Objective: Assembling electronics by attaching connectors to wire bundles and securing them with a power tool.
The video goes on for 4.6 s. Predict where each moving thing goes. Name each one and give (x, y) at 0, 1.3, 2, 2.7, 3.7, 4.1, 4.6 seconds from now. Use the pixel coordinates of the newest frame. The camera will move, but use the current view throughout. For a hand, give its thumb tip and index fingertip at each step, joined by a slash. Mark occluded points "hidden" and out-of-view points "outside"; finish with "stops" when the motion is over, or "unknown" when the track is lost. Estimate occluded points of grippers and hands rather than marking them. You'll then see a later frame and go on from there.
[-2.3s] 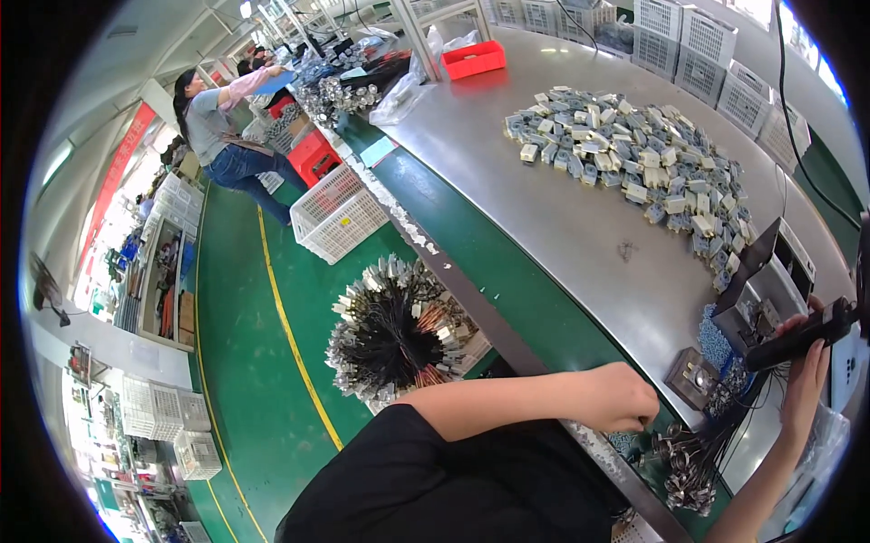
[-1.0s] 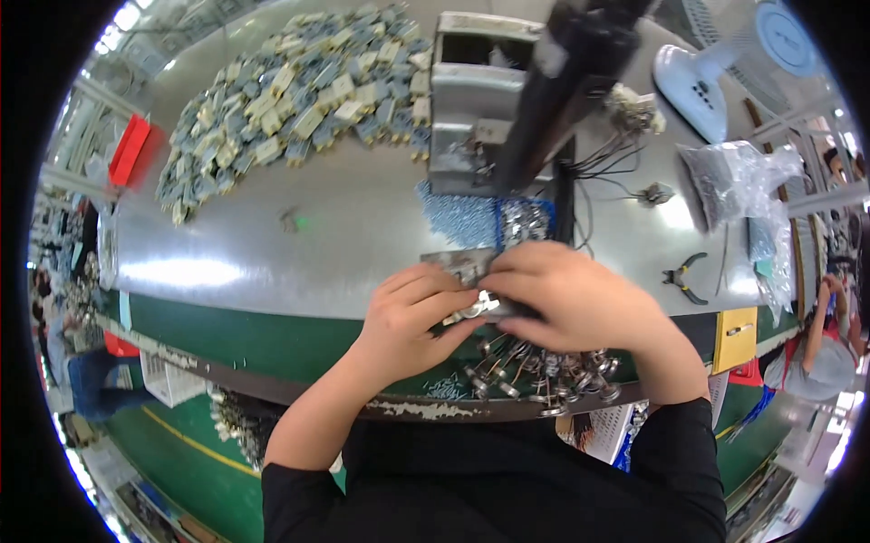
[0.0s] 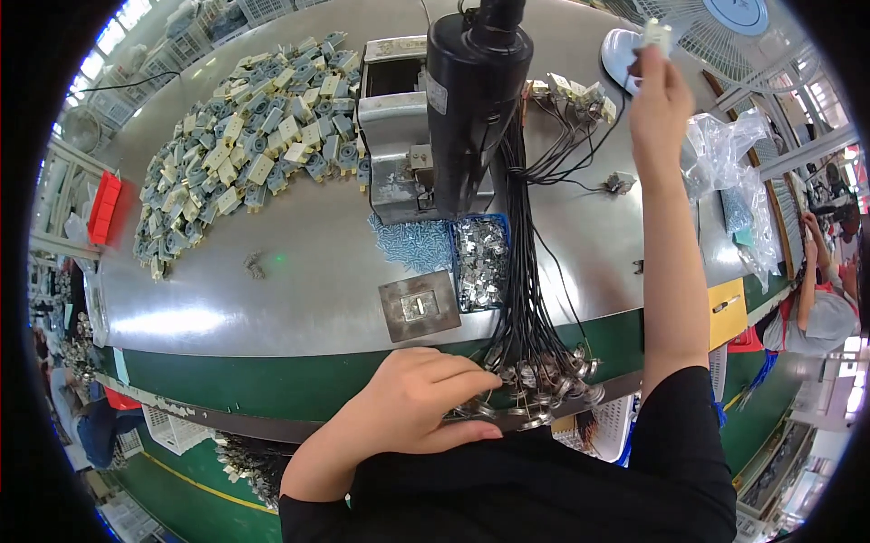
assembled thermostat switch with black lead: (655, 38) (603, 114) (621, 99) (643, 82) hidden hidden hidden
round metal capsule with black lead: hidden hidden hidden hidden (391, 295) (396, 302) (428, 302)
left hand: (495, 432)/(494, 386) (475, 425)/(473, 394) (459, 372)/(467, 344) (518, 290)/(522, 247) (363, 279)/(384, 302) (377, 276)/(395, 307) (418, 298)/(448, 289)
right hand: (642, 52)/(635, 54) (560, 239)/(559, 250) (670, 115)/(616, 98) (618, 103)/(597, 124) (442, 285)/(424, 277) (451, 296)/(432, 282) (453, 303)/(444, 280)

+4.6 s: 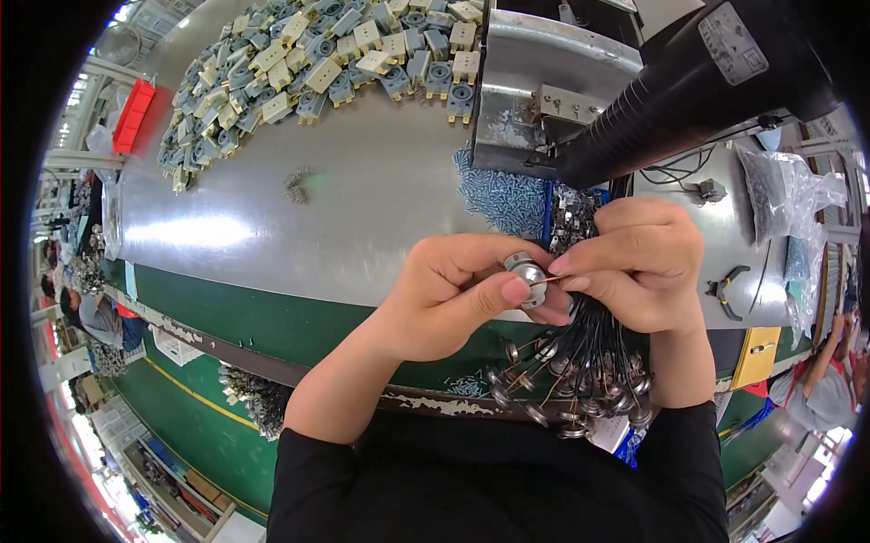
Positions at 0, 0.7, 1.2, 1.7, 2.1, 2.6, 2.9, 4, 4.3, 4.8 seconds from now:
round metal capsule with black lead: (527, 282) (528, 284) (531, 293) (514, 312) (512, 283) (494, 218) (500, 240) (517, 254) (502, 229) (523, 245)
left hand: (522, 277)/(549, 269) (515, 290)/(560, 252) (511, 307)/(555, 265) (513, 353)/(510, 289) (518, 303)/(492, 277) (476, 214)/(482, 210) (499, 238)/(517, 221) (528, 262)/(534, 275) (529, 238)/(516, 251) (502, 265)/(497, 268)
right hand: (556, 291)/(557, 263) (569, 286)/(563, 268) (559, 297)/(579, 284) (548, 302)/(565, 296) (542, 276)/(552, 270) (550, 285)/(513, 225) (562, 264)/(526, 223) (572, 253)/(535, 224) (556, 253)/(521, 217) (564, 279)/(529, 222)

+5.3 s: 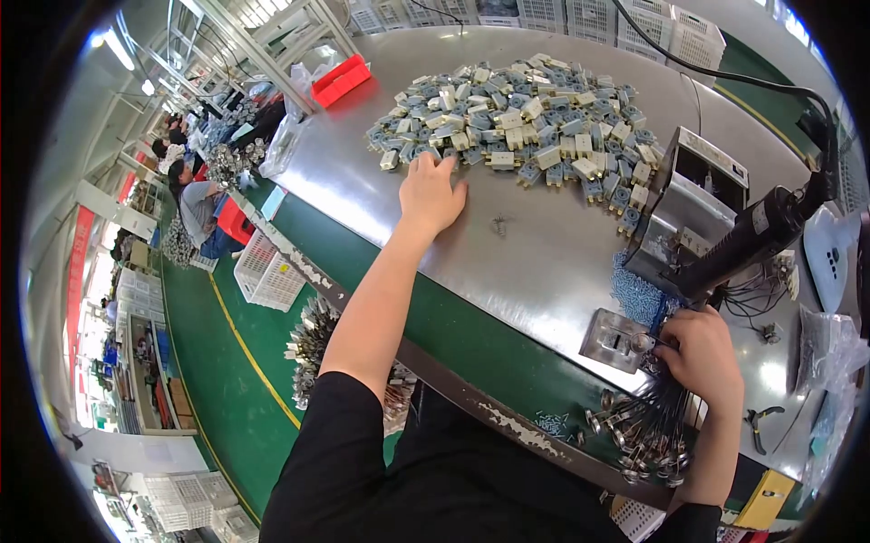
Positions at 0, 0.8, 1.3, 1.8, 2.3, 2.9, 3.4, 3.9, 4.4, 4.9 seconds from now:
round metal capsule with black lead: (648, 342) (641, 324) (661, 325) (683, 326) (688, 326) (689, 334) (672, 341) (656, 344) (652, 334) (660, 328)
grey and cream switch housing: (431, 156) (480, 243) (571, 306) (624, 334) (608, 326) (614, 341) stops
left hand: (462, 186)/(449, 161) (477, 258)/(461, 221) (558, 312)/(570, 275) (615, 344)/(636, 319) (591, 347)/(614, 312) (605, 356)/(619, 336) (598, 260)/(604, 228) (602, 215)/(602, 207) (586, 282)/(593, 272) (539, 280)/(543, 266)
right hand: (664, 355)/(672, 343) (668, 340)/(678, 332) (661, 357)/(666, 344) (685, 340)/(693, 328) (690, 337)/(699, 325) (690, 341)/(695, 325) (687, 342)/(688, 328) (676, 337)/(683, 329) (673, 341)/(669, 321) (680, 329)/(673, 313)

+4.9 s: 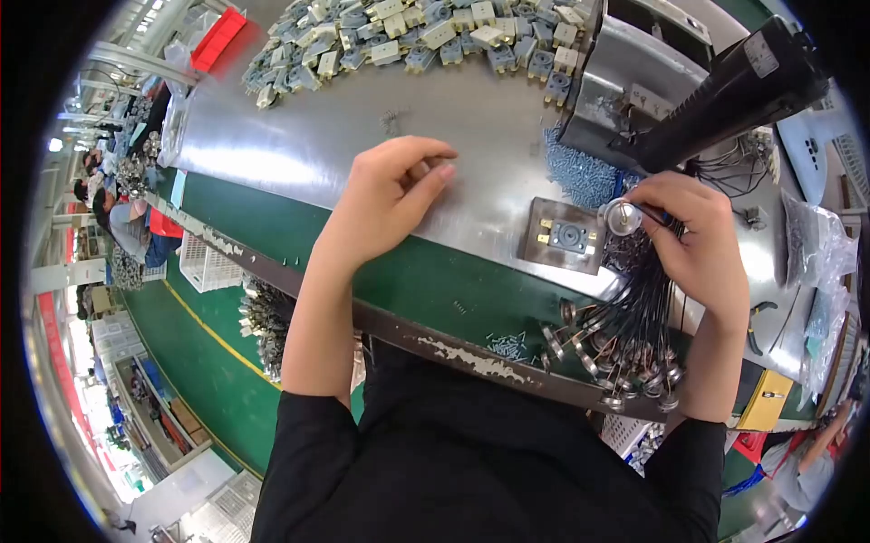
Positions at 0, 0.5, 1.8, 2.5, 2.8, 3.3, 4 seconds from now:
round metal capsule with black lead: (623, 217) (636, 212) (587, 197) (576, 243) stops
left hand: (450, 178)/(452, 160) (452, 330)/(453, 315) (592, 220)/(599, 179) (567, 260)/(576, 227) (564, 261)/(576, 231) (565, 262)/(579, 231) (575, 262)/(583, 231)
right hand: (651, 217)/(638, 197) (651, 223)/(642, 204) (619, 206)/(620, 186) (611, 250)/(606, 237) (611, 254)/(603, 238) (616, 240)/(611, 228) (623, 233)/(613, 216)

